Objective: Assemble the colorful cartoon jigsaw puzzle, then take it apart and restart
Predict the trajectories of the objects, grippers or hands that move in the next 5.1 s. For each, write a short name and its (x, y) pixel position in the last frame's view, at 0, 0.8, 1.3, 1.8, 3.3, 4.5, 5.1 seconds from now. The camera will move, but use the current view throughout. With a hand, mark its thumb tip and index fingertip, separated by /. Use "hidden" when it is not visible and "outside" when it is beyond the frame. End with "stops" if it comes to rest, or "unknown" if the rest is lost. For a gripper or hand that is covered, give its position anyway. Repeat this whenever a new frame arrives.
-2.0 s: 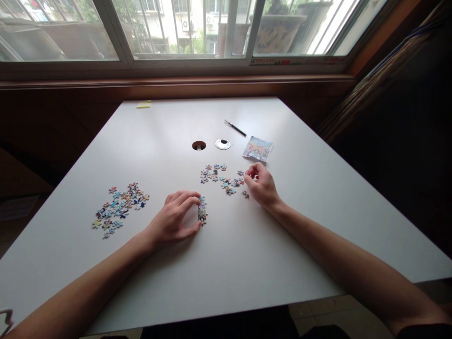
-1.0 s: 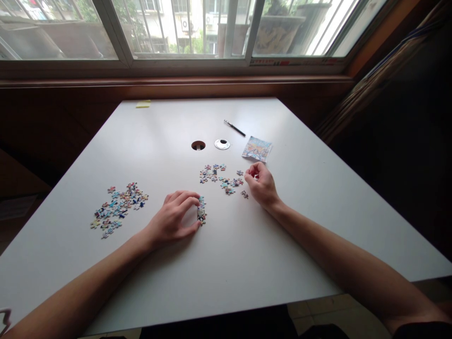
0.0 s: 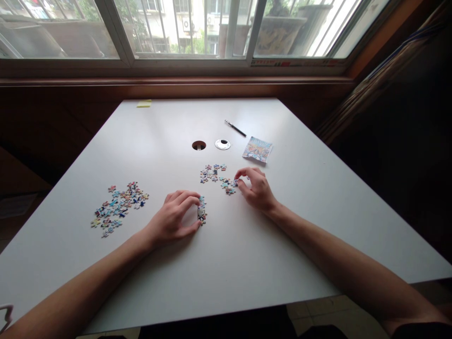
small multicolored jigsaw piece: (235, 184) (227, 198) (221, 210) (219, 214) (219, 214) (205, 219) (204, 224)
right hand: (239, 182)/(235, 178) (235, 202)/(223, 197) (224, 210)/(220, 210) (249, 170)/(249, 174) (241, 182)/(240, 178) (208, 224)/(206, 224) (209, 227)/(213, 225)

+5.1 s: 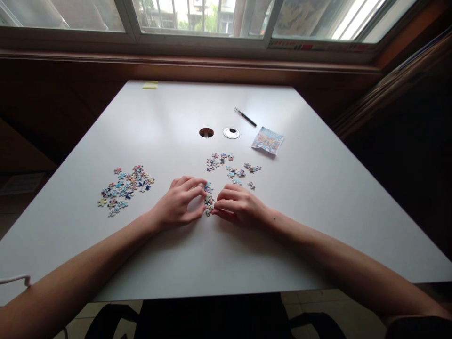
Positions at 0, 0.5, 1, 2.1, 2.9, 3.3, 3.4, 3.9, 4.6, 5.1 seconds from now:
small multicolored jigsaw piece: (209, 212) (214, 211) (224, 202) (225, 202) (228, 202) (227, 203) (227, 203) (214, 215) stops
right hand: (214, 214)/(218, 213) (219, 213)/(217, 213) (241, 179)/(242, 185) (235, 205)/(225, 201) (232, 206)/(229, 199) (232, 205)/(231, 201) (231, 205)/(231, 202) (219, 216)/(219, 212) (216, 215)/(216, 213) (218, 212)/(223, 213)

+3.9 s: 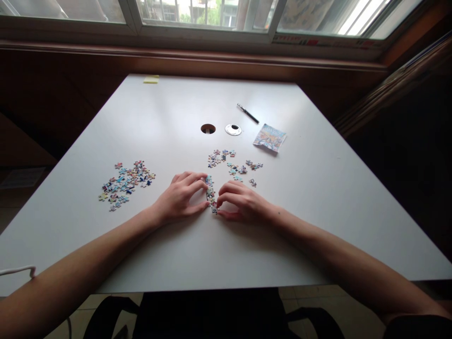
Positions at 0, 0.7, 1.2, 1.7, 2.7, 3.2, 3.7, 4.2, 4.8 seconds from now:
left hand: (207, 202)/(208, 193) (207, 201)/(208, 192) (209, 208)/(208, 192) (206, 203)/(209, 189) (206, 203)/(210, 187) (202, 198)/(209, 186) (199, 195)/(208, 186) stops
right hand: (219, 212)/(219, 207) (216, 211)/(217, 209) (219, 208)/(223, 209) (241, 175)/(240, 180) (275, 152)/(270, 157) (257, 181)/(259, 180) (261, 167)/(257, 162) (262, 169)/(257, 165) (269, 165)/(261, 162)

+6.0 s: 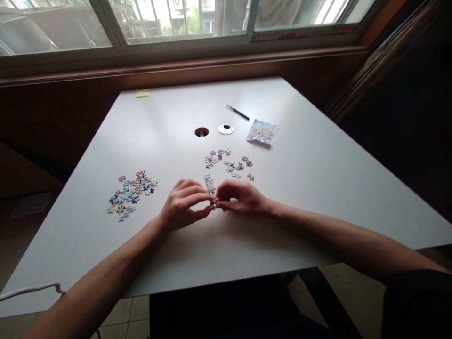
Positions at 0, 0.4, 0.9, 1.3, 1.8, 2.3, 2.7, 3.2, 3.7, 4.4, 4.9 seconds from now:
blue jigsaw piece: hidden hidden hidden hidden hidden hidden (220, 152) (220, 152) (220, 152) (221, 152) (224, 197)
left hand: (214, 207)/(215, 199) (210, 203)/(208, 200) (212, 204)/(210, 201) (211, 208)/(209, 205) (212, 213)/(213, 213) (213, 212)/(214, 212) (214, 212)/(212, 180) (212, 210)/(212, 181) (212, 209)/(212, 177) (213, 210)/(212, 177) (214, 209)/(211, 183)
right hand: (217, 208)/(217, 202) (222, 200)/(222, 201) (222, 203)/(222, 203) (222, 208)/(223, 210) (222, 210)/(220, 210) (224, 209)/(221, 211) (259, 144)/(259, 149) (255, 146)/(254, 151) (241, 151)/(239, 149) (222, 152)/(221, 152) (230, 195)/(225, 191)

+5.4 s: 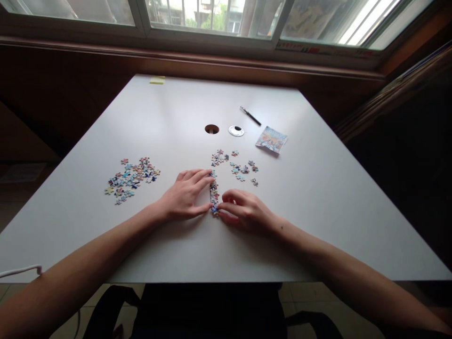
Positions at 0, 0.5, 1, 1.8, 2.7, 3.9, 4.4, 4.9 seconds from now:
dark navy jigsaw piece: (245, 169) (245, 169) (245, 169) (245, 169) (246, 171) (241, 178) (243, 180) (238, 193)
left hand: (212, 205)/(217, 183) (214, 208)/(217, 185) (215, 211)/(217, 185) (212, 210)/(215, 186) (213, 200)/(215, 185) (214, 215)/(220, 215) (217, 213)/(218, 178) (216, 214)/(220, 178)
right hand: (222, 213)/(220, 211) (223, 213)/(222, 214) (224, 214)/(227, 218) (256, 172)/(252, 171) (248, 171)/(246, 170) (242, 182)/(239, 184) (244, 182)/(239, 184) (241, 199)/(240, 201)

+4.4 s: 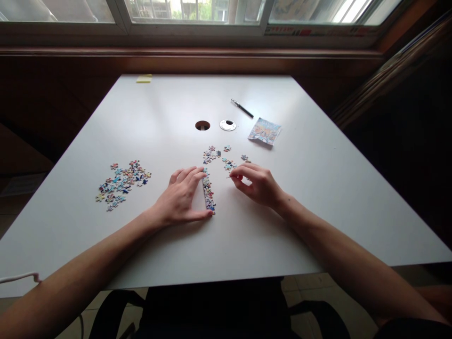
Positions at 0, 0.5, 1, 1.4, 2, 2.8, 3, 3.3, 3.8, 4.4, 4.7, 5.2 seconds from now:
dark navy jigsaw piece: (233, 176) (229, 190) (230, 196) (230, 194) (250, 170) (250, 167) stops
dark and white jigsaw piece: hidden hidden (207, 161) (207, 161) (207, 161) (206, 157) (212, 159) (216, 205) (222, 211) (221, 210) (220, 214) (210, 219)
left hand: (211, 212)/(209, 176) (210, 212)/(211, 176) (207, 202)/(211, 177) (206, 200)/(210, 178) (204, 196)/(209, 179) (199, 187)/(202, 176) (197, 187)/(201, 178) (196, 191)/(201, 190) (195, 192)/(200, 191) (201, 209)/(206, 211) (201, 212)/(209, 209) (200, 214)/(211, 210)
right hand: (235, 178)/(231, 180) (234, 196)/(232, 198) (236, 198)/(226, 196) (235, 197)/(231, 196) (251, 173)/(246, 173) (211, 160)/(208, 162) (215, 162)/(211, 161) (221, 200)/(220, 198) (230, 207)/(225, 209) (230, 207)/(228, 210) (229, 214)/(229, 217) (219, 218)/(219, 221)

